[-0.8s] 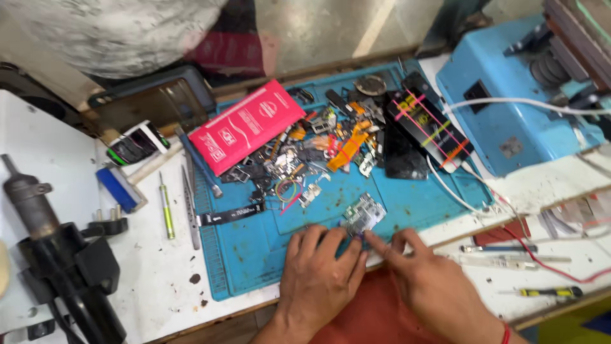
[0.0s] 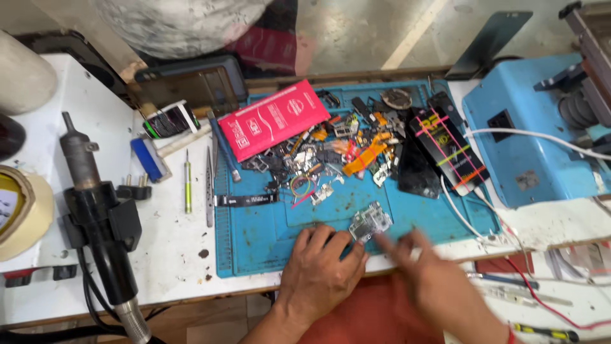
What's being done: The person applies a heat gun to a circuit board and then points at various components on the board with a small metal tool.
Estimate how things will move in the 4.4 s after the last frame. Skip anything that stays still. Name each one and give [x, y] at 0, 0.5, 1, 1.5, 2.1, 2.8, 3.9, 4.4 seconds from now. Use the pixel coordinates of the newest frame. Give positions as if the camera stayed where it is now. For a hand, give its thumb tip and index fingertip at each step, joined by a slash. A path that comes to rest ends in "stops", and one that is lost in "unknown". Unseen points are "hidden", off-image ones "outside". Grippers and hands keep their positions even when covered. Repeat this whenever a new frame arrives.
small cleaning brush: [378, 236] [363, 229] [370, 232] [364, 231] [369, 215] [356, 235] [382, 209] [372, 224]
left hand: [365, 260]/[359, 247] [363, 256]/[358, 245] [364, 249]/[346, 211] [354, 241]/[344, 225] [358, 256]/[351, 242] stops
right hand: [410, 264]/[382, 224] [400, 269]/[371, 226] [405, 256]/[379, 220] [405, 266]/[376, 225] [402, 249]/[372, 213] [393, 266]/[365, 228] [410, 250]/[384, 211] [405, 254]/[376, 207]

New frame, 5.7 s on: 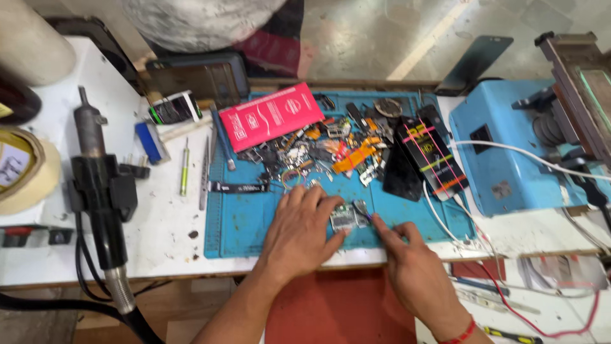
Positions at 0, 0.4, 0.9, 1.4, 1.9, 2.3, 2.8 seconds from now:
small cleaning brush: [368, 214] [377, 221] [358, 238] [343, 246] [352, 235] [344, 237] [341, 239]
left hand: [347, 233]/[339, 201] [346, 233]/[330, 209] [337, 239]/[329, 223] [333, 255]/[329, 239] [330, 262]/[330, 238] [330, 259]/[335, 239] [333, 259]/[340, 237]
right hand: [389, 261]/[372, 225] [398, 268]/[385, 226] [378, 268]/[360, 231] [370, 271]/[351, 238] [377, 266]/[354, 228] [376, 265]/[352, 223] [374, 267]/[348, 231]

